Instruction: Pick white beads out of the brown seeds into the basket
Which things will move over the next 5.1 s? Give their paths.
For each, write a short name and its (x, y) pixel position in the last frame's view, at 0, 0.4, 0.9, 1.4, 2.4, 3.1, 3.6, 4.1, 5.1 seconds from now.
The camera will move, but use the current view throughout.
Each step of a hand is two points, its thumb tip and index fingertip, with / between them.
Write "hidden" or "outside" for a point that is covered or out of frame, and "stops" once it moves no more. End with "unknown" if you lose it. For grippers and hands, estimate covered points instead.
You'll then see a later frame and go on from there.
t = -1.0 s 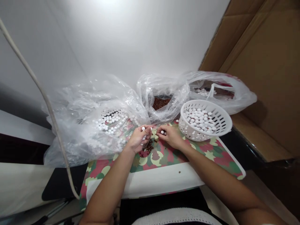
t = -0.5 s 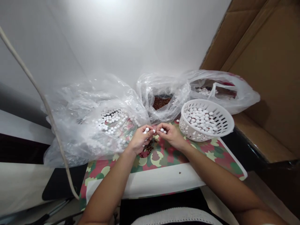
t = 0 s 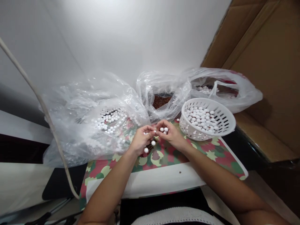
handful of white beads: (146, 133) (144, 132) (117, 175) (129, 158) (145, 134) (138, 135) (132, 133) (124, 128) (132, 126)
left hand: (158, 131)/(154, 131) (154, 125)/(151, 127) (134, 163)/(134, 171) (159, 146)/(159, 143) (154, 124)/(150, 126) (143, 125)/(143, 127) (135, 121)/(135, 124) (126, 121)/(128, 121) (141, 123)/(140, 123)
right hand: (156, 132)/(156, 129) (156, 129)/(155, 128) (157, 130)/(159, 130) (171, 128)/(168, 132) (200, 111)/(200, 106) (189, 145)/(184, 142) (164, 139)/(162, 134) (182, 123)/(184, 113) (160, 136)/(161, 136)

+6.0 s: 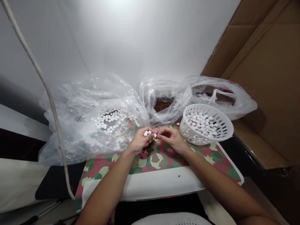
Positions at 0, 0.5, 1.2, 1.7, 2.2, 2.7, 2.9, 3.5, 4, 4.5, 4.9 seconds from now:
small bunch of white beads: hidden (158, 132) hidden hidden (170, 137) (168, 136) (162, 130) (164, 131) stops
left hand: (157, 133)/(154, 135) (155, 128)/(155, 130) (158, 132)/(154, 133) (160, 134)/(154, 134) (157, 131)/(151, 133) (158, 131)/(153, 132) (155, 128)/(151, 130) (154, 129)/(150, 129) (158, 132)/(152, 133) stops
right hand: (158, 137)/(158, 136) (160, 133)/(158, 131) (160, 132)/(160, 132) (160, 134)/(159, 132) (159, 134)/(156, 131) (157, 137)/(156, 127) (159, 132)/(160, 129) (157, 139)/(155, 140) (159, 132)/(158, 132) (159, 133)/(156, 131) (158, 135)/(156, 134)

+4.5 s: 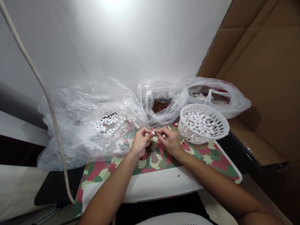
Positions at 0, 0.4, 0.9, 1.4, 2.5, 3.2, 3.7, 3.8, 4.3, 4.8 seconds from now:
handful of white beads: (147, 134) (142, 135) (136, 135) (146, 132) (152, 132) (152, 134) hidden hidden hidden hidden
small bunch of white beads: (164, 136) (164, 134) (164, 132) (160, 133) (163, 132) (162, 133) (166, 127) (184, 121) hidden hidden
left hand: (155, 132)/(150, 134) (155, 132)/(149, 134) (140, 125)/(140, 130) (148, 130)/(147, 131) (154, 131)/(152, 131) (154, 132)/(149, 133) (149, 129)/(145, 129) (146, 128)/(145, 129) (139, 125)/(140, 126) (153, 132)/(152, 131)
right hand: (158, 134)/(155, 132) (157, 136)/(154, 135) (158, 131)/(158, 130) (154, 136)/(156, 136) (155, 134)/(155, 134) (154, 135)/(151, 132) (160, 129)/(158, 126) (175, 123)/(173, 119) (153, 147)/(152, 138) (152, 146)/(151, 141)

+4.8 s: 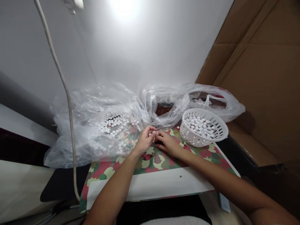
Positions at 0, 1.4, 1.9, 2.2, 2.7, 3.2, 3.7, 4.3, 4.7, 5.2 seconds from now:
small bunch of white beads: hidden (157, 131) (157, 132) (158, 133) (165, 129) hidden hidden (162, 129) (164, 130) (166, 131)
right hand: (155, 146)/(154, 141) (162, 132)/(161, 132) (161, 133)/(160, 133) (160, 134)/(160, 132) (164, 131)/(161, 129) (162, 138)/(160, 138) (160, 134)/(160, 135) (162, 131)/(160, 129) (163, 135)/(162, 135) (163, 129)/(164, 132)

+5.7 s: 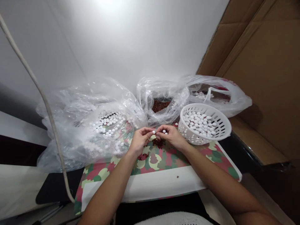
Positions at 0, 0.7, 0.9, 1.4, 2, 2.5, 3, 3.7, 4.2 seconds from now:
small bunch of white beads: (165, 132) (166, 134) (167, 129) (169, 130) (171, 131) (169, 134) (163, 133) (163, 134) (170, 132)
left hand: (155, 131)/(153, 131) (156, 131)/(152, 133) (153, 131)/(151, 127) (145, 124)/(148, 129) (138, 128)/(139, 125) (151, 132)/(151, 130) (156, 134)/(152, 134) (156, 133)/(152, 135) (152, 131)/(148, 127)
right hand: (157, 133)/(157, 134) (156, 133)/(153, 131) (164, 125)/(162, 126) (153, 158)/(152, 152) (166, 132)/(164, 133) (163, 136)/(164, 136) (158, 133)/(158, 133) (157, 136)/(155, 133) (162, 133)/(160, 132)

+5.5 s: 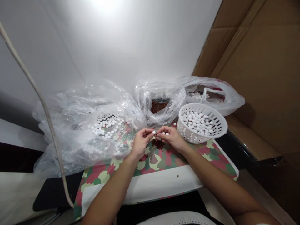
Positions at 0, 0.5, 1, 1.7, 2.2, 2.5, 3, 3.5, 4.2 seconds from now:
right hand: (157, 135)/(157, 134) (158, 134)/(158, 134) (157, 136)/(158, 135) (158, 137)/(159, 136) (158, 136)/(159, 137) (157, 136)/(158, 136) (161, 130)/(154, 128) (159, 132)/(153, 133) (160, 131)/(152, 131)

